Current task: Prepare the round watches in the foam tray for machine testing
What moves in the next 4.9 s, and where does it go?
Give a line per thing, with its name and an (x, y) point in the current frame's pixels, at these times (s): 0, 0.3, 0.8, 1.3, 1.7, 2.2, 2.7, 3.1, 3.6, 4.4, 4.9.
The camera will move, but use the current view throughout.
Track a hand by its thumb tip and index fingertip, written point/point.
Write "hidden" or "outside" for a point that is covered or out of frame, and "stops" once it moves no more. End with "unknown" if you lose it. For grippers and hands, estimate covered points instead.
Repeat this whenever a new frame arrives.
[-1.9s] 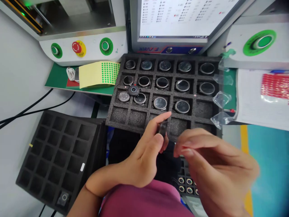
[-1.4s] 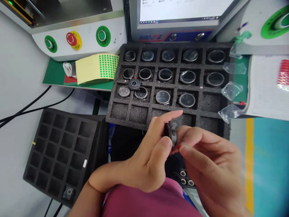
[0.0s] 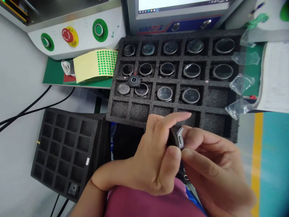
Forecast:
round black smartwatch: (177, 138) (175, 138) (176, 150) (198, 137) (197, 141) (195, 156) (175, 141) (174, 144) (172, 139) (198, 162) (207, 168)
small red sticker: hidden hidden (177, 152) (211, 137) (210, 140) (197, 140) (185, 140) (184, 142) (183, 137) (205, 153) hidden
left hand: (185, 147)/(195, 111) (181, 148)/(192, 115) (176, 124)/(218, 145) (195, 148)/(201, 143) (190, 149)/(190, 150) (185, 158)/(203, 134) (175, 151)/(184, 141) (178, 154)/(180, 139) (166, 142)/(173, 130) (171, 151)/(189, 138) (185, 163)/(190, 146)
right hand: (173, 155)/(189, 160) (186, 151)/(190, 148) (179, 147)/(167, 138) (219, 139)/(197, 133) (206, 139)/(191, 135) (210, 150)/(200, 157) (191, 149)/(177, 139) (183, 143)/(176, 139) (183, 136)/(173, 135) (220, 157)/(202, 157) unknown

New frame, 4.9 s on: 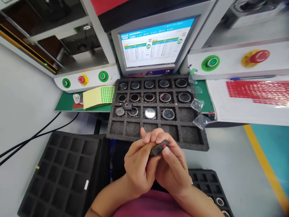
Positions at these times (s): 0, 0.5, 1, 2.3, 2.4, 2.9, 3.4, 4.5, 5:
round black smartwatch: (159, 148) (190, 143) (202, 146) (155, 103) (153, 103) (153, 103) (153, 103) (157, 101) (157, 74)
round black smartwatch: (127, 105) (127, 105) (127, 105) (128, 106) (132, 112) (153, 138) (155, 142) (135, 99) (141, 76)
small red sticker: (164, 146) hidden hidden (155, 100) (153, 100) (153, 100) (153, 100) hidden hidden
left hand: (156, 153)/(159, 143) (186, 149)/(179, 135) (193, 150)/(191, 135) (130, 109)/(127, 107) (136, 114)/(134, 111) (156, 143)/(156, 137) (152, 142)/(155, 137) (135, 101)/(136, 99) (141, 80)/(142, 80)
right hand: (166, 149)/(159, 147) (198, 137)/(186, 136) (209, 140)/(204, 140) (158, 107)/(158, 104) (156, 112)/(156, 109) (157, 138)/(148, 133) (165, 143)/(154, 132) (154, 102)/(159, 101) (154, 79)/(154, 71)

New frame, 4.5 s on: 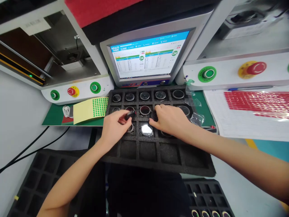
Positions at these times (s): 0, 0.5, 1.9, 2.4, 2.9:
round black smartwatch: (154, 115) (153, 86) (154, 91) stops
round black smartwatch: (130, 115) (136, 87) (135, 92) stops
left hand: (130, 118)/(131, 115) (136, 92)/(137, 92) unknown
right hand: (151, 117)/(157, 115) (150, 92)/(149, 84) unknown

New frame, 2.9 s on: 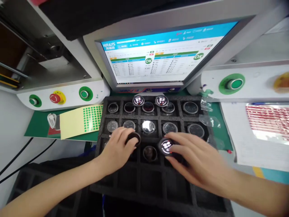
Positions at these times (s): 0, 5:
left hand: (131, 143)/(135, 142) (129, 152)/(134, 139)
right hand: (173, 151)/(171, 148) (144, 100)/(147, 91)

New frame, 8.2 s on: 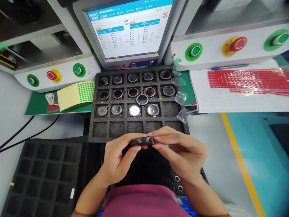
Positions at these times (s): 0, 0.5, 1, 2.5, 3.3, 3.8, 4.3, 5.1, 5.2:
round black smartwatch: (143, 142) (148, 136) (140, 141) (133, 142) (157, 117) (172, 103) (170, 108) stops
round black smartwatch: (143, 99) (143, 99) (143, 99) (143, 99) (143, 99) (143, 99) (144, 96) (144, 145) (143, 146)
clear plastic protective film: (184, 115) (184, 115) (184, 115) (137, 142) (160, 117) hidden hidden hidden hidden
small red sticker: (154, 140) hidden hidden (144, 121) (200, 120) (228, 103) (208, 107) (183, 125) (179, 127)
left hand: (139, 145)/(148, 138) (142, 140)/(146, 133) (135, 147)/(139, 140) (118, 139)/(141, 142) (155, 122)/(155, 121) (171, 110)/(171, 114) (143, 98)/(143, 97) (146, 150)/(147, 141) (145, 152)/(147, 142)
right hand: (151, 145)/(154, 142) (174, 135)/(174, 137) (149, 143)/(148, 141) (137, 141)/(146, 123) (187, 130)/(203, 122) (213, 111)/(228, 106) (198, 116)/(207, 111) (155, 146)/(169, 143) (154, 147)/(167, 144)

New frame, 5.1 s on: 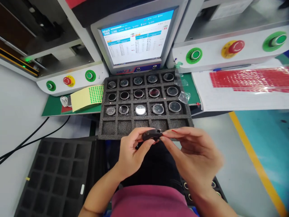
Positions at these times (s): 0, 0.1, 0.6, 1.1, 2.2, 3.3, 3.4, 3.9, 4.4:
round black smartwatch: (152, 135) (151, 136) (149, 140) (150, 141) (154, 139) (141, 129) (140, 130) (141, 130) (110, 127)
clear plastic protective film: (184, 97) (184, 97) (184, 97) (184, 97) (184, 97) (148, 135) (146, 134) (143, 129) (112, 126)
small red sticker: (187, 116) (184, 119) (166, 130) (168, 130) hidden (160, 109) (158, 111) (158, 113) (207, 113)
small red sticker: hidden hidden hidden hidden (166, 137) (153, 115) (150, 115) (151, 115) (187, 116)
left hand: (154, 140)/(155, 132) (153, 141)/(155, 133) (152, 145)/(154, 137) (152, 146)/(155, 137) (153, 143)/(155, 134) (130, 126)/(147, 123) (129, 129)/(146, 123) (144, 129)/(146, 124) (112, 129)/(111, 125)
right hand: (162, 136)/(174, 131) (161, 137)/(173, 132) (158, 141)/(166, 129) (158, 141)/(166, 130) (167, 144)/(175, 149) (150, 130)/(159, 111) (148, 128)/(159, 114) (144, 127)/(161, 115) (177, 123)/(206, 115)

